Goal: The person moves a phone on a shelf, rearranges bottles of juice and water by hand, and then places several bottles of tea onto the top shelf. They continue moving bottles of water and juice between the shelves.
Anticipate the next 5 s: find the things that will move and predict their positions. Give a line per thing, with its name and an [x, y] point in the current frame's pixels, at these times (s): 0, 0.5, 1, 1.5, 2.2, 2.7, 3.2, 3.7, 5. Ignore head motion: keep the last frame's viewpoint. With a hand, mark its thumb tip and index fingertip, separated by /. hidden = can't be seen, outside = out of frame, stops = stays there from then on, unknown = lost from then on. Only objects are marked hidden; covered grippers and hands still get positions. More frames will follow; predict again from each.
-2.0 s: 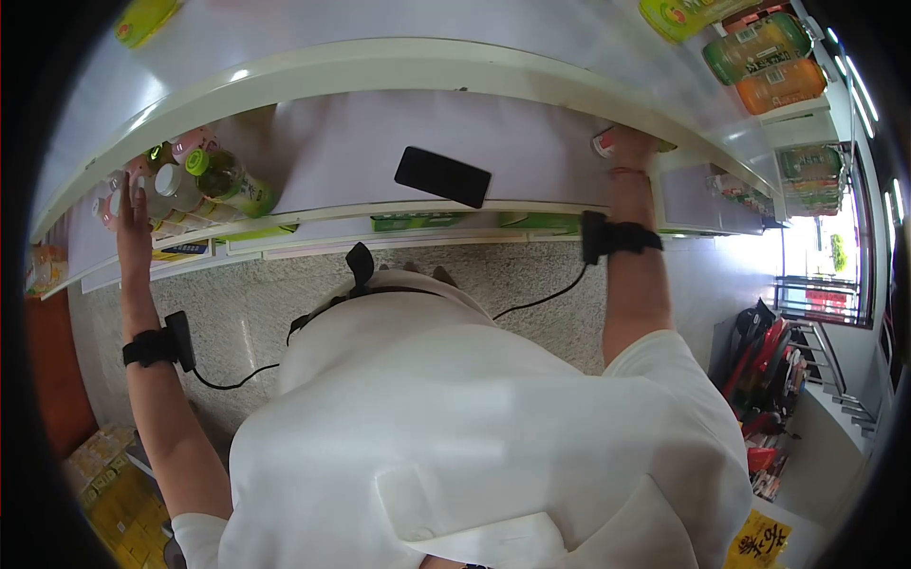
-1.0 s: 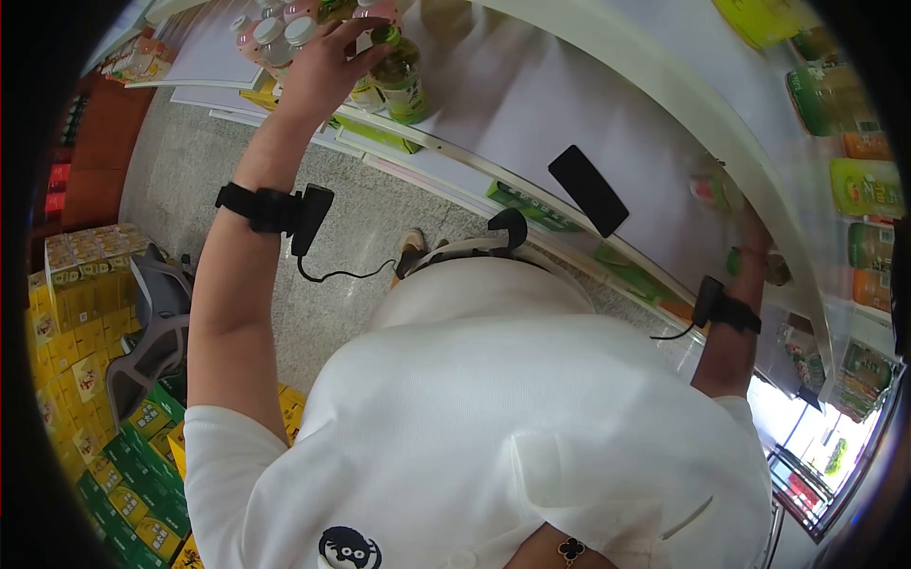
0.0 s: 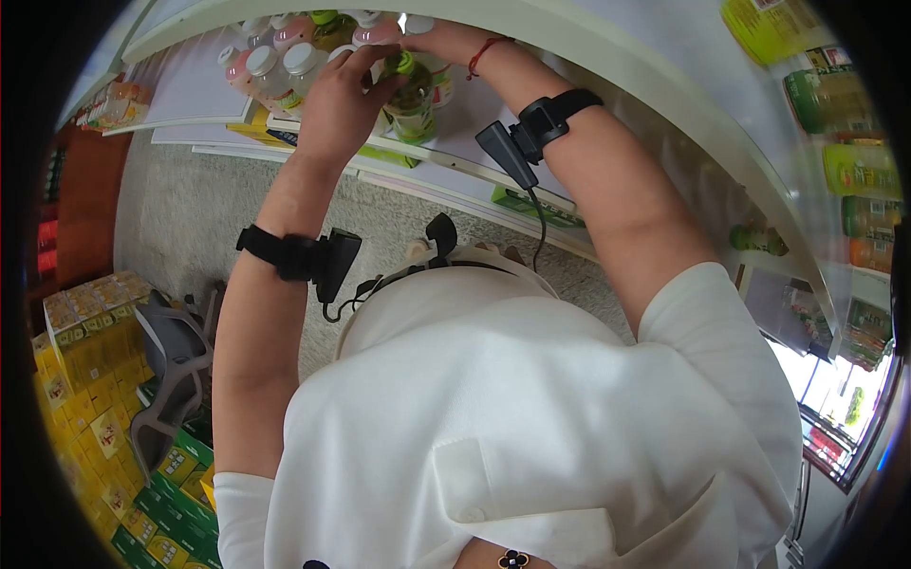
small tea bottle with green cap: [757, 239] [757, 239] [756, 248] [753, 237] [673, 173] [462, 114] [455, 110] [458, 110] [461, 115]
left hand: [400, 80]/[395, 51] [399, 82]/[398, 49] [389, 76]/[388, 47] [394, 75]/[387, 47] [403, 80]/[392, 53] [394, 82]/[392, 48] [392, 82]/[392, 47] [384, 100]/[384, 47] unknown
right hand: [384, 49]/[406, 29] [415, 34]/[419, 33] [753, 213]/[761, 208] [773, 243]/[774, 243] [688, 153]/[697, 136] [452, 102]/[469, 80] [446, 95]/[462, 72] [448, 101]/[463, 69] outside

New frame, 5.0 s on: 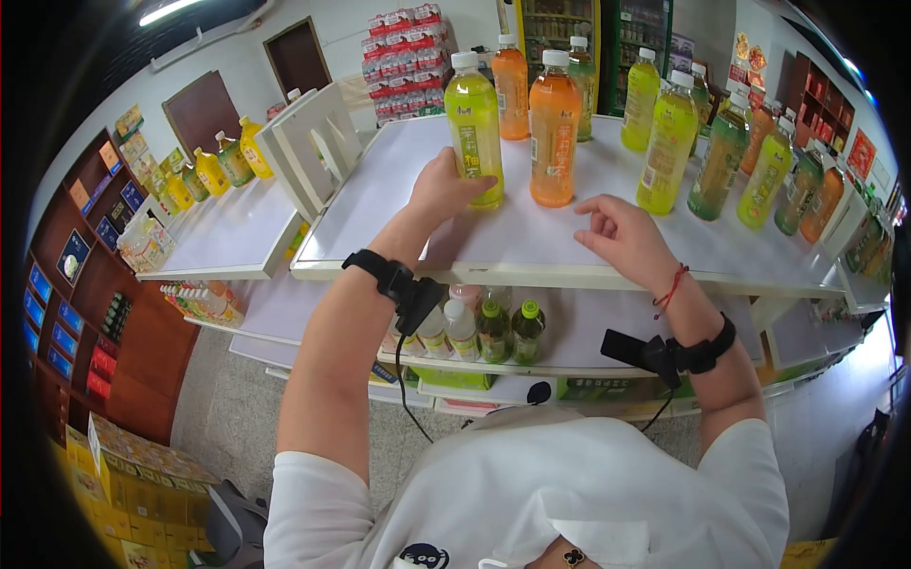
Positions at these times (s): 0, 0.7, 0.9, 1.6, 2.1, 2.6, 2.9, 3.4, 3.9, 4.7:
large yellow-green drink bottle: [474, 134] [327, 179] [304, 194] [298, 190] [300, 187] [299, 190] [298, 191] [300, 191] [301, 187] [289, 186]
large yellow-green drink bottle: [668, 145] [668, 145] [668, 145] [668, 145] [668, 145] [662, 143] [648, 141] [660, 148] [665, 169] [333, 159]
left hand: [488, 181]/[465, 165] [338, 223]/[329, 215] [321, 235]/[308, 225] [322, 230]/[303, 215] [323, 226]/[302, 213] [323, 228]/[303, 214] [323, 227]/[305, 215] [331, 232]/[305, 216] [296, 241]/[291, 212] [321, 238]/[301, 222]
right hand: [581, 238]/[582, 218] [590, 235]/[595, 207] [591, 233]/[596, 205] [592, 239]/[598, 222] [609, 230]/[616, 208] [653, 175]/[655, 154] [643, 186]/[654, 159] [654, 188]/[646, 161] [641, 211]/[642, 181] [328, 206]/[345, 173]

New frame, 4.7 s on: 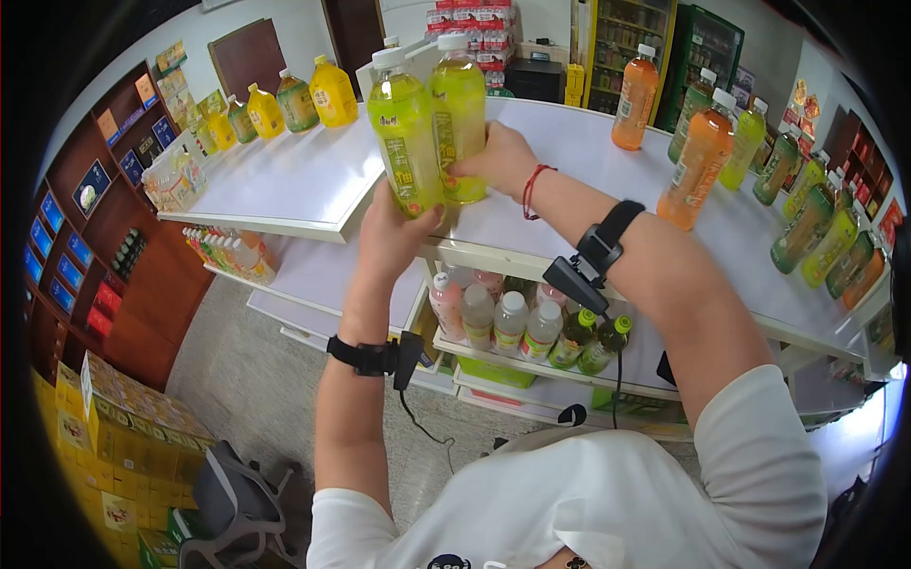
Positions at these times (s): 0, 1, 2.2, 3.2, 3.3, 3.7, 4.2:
large yellow-green drink bottle: [458, 121] [436, 115] [434, 133] stops
large yellow-green drink bottle: [831, 245] [831, 245] [831, 245] [833, 244] [837, 254] [832, 257] [503, 152]
left hand: [438, 209]/[411, 185] [440, 212]/[414, 182] [424, 208]/[407, 186] [433, 221]/[403, 201] [438, 220]/[404, 202] [442, 223]/[414, 203] [441, 230]/[394, 204]
right hand: [450, 173]/[471, 140] [432, 179]/[436, 140] [687, 283]/[681, 228] [821, 264]/[822, 248] [825, 274]/[826, 259] [811, 303]/[808, 267] [494, 221]/[512, 167]

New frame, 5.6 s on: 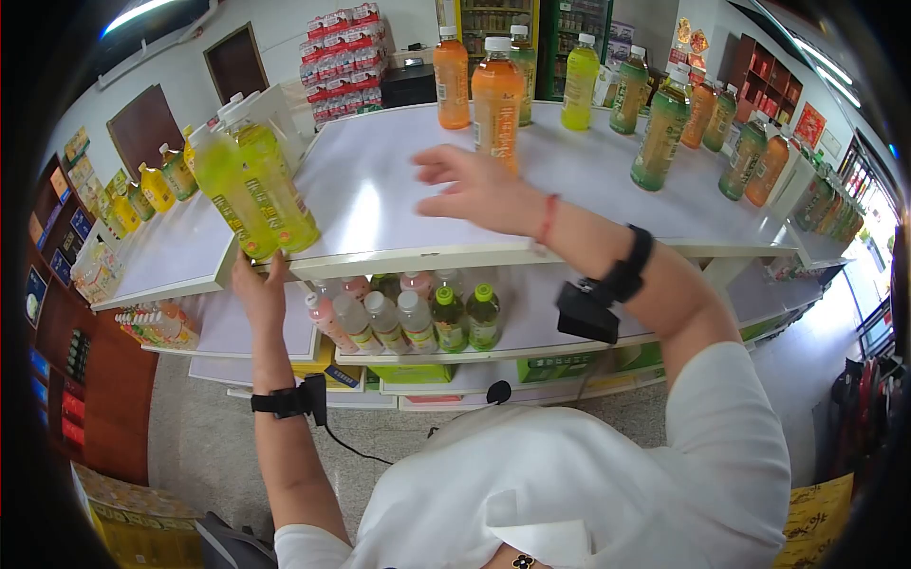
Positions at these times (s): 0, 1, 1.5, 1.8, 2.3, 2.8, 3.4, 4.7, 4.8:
large dark green tea bottle: [660, 131] [660, 131] [663, 130] [666, 134] [669, 139] [664, 140] [610, 149] [296, 151] [295, 150]
right hand: [422, 215]/[420, 162] [700, 190]/[701, 172] [661, 158]/[651, 135] [652, 156]/[650, 137] [664, 160]/[665, 141] [662, 168]/[656, 151] [601, 186]/[596, 152] [298, 182]/[298, 173] [299, 182]/[298, 173]

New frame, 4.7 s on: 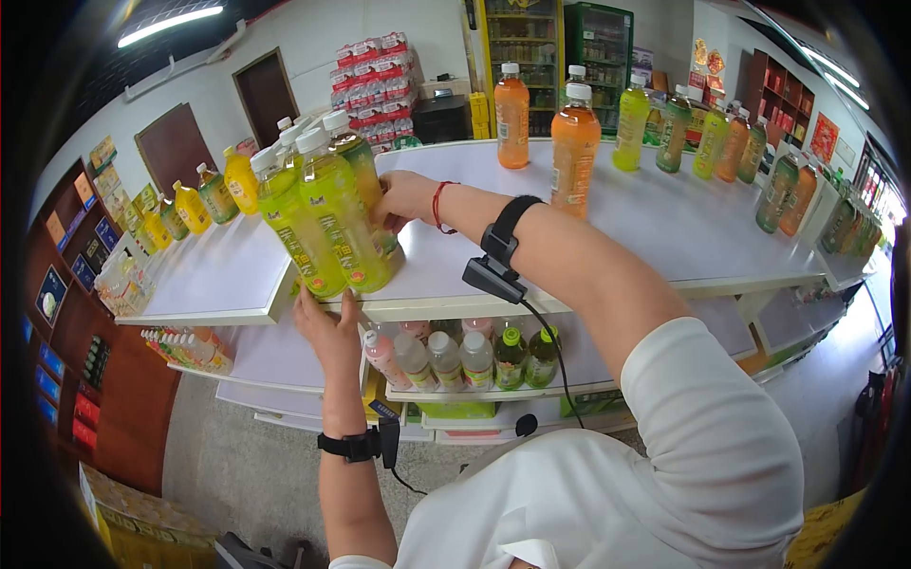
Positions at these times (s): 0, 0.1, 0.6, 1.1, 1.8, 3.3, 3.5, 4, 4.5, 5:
large orange drink bottle: [574, 154] [574, 154] [574, 154] [574, 154] [569, 169] [388, 210] [388, 211] [392, 219] stops
left hand: [348, 295]/[306, 281] [347, 297]/[304, 283] [346, 294]/[307, 281] [344, 295]/[307, 282] [346, 294]/[314, 281] [345, 293]/[306, 280] [344, 293]/[309, 280] [323, 294]/[297, 282] [320, 295]/[296, 283] [331, 293]/[318, 280]
right hand: [370, 218]/[366, 209] [370, 219]/[365, 208] [384, 230]/[386, 200] [622, 176]/[628, 149] [566, 193]/[565, 187] [392, 271]/[407, 225] [393, 275]/[408, 224] [671, 212]/[669, 184] [781, 207]/[782, 194] [770, 204]/[772, 200]

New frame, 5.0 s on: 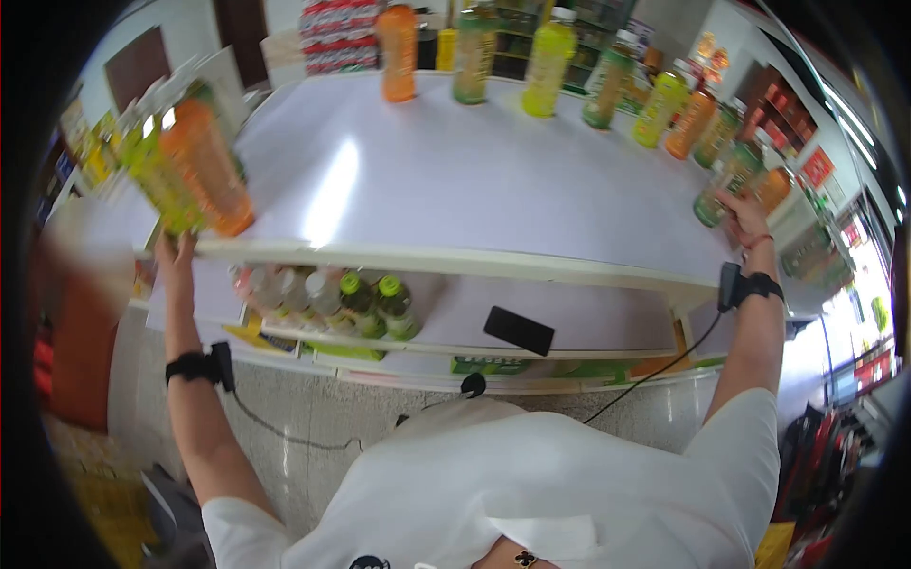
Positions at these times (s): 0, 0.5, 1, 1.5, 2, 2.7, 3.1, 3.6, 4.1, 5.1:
large dark green tea bottle: [730, 179] [642, 119] [268, 118] [241, 125] [238, 104] [238, 135] stops
large orange drink bottle: [772, 191] [772, 191] [772, 191] [772, 191] [772, 191] [772, 191] [772, 191] [764, 199] [749, 198] [246, 169]
right hand: [720, 193]/[724, 190] [627, 128]/[638, 135] [248, 161]/[273, 140] [233, 170]/[248, 155] [236, 166]/[244, 143] [639, 158]/[653, 129] [747, 223]/[769, 231] [742, 217]/[750, 210] [729, 213]/[733, 206] [260, 230]/[262, 185]

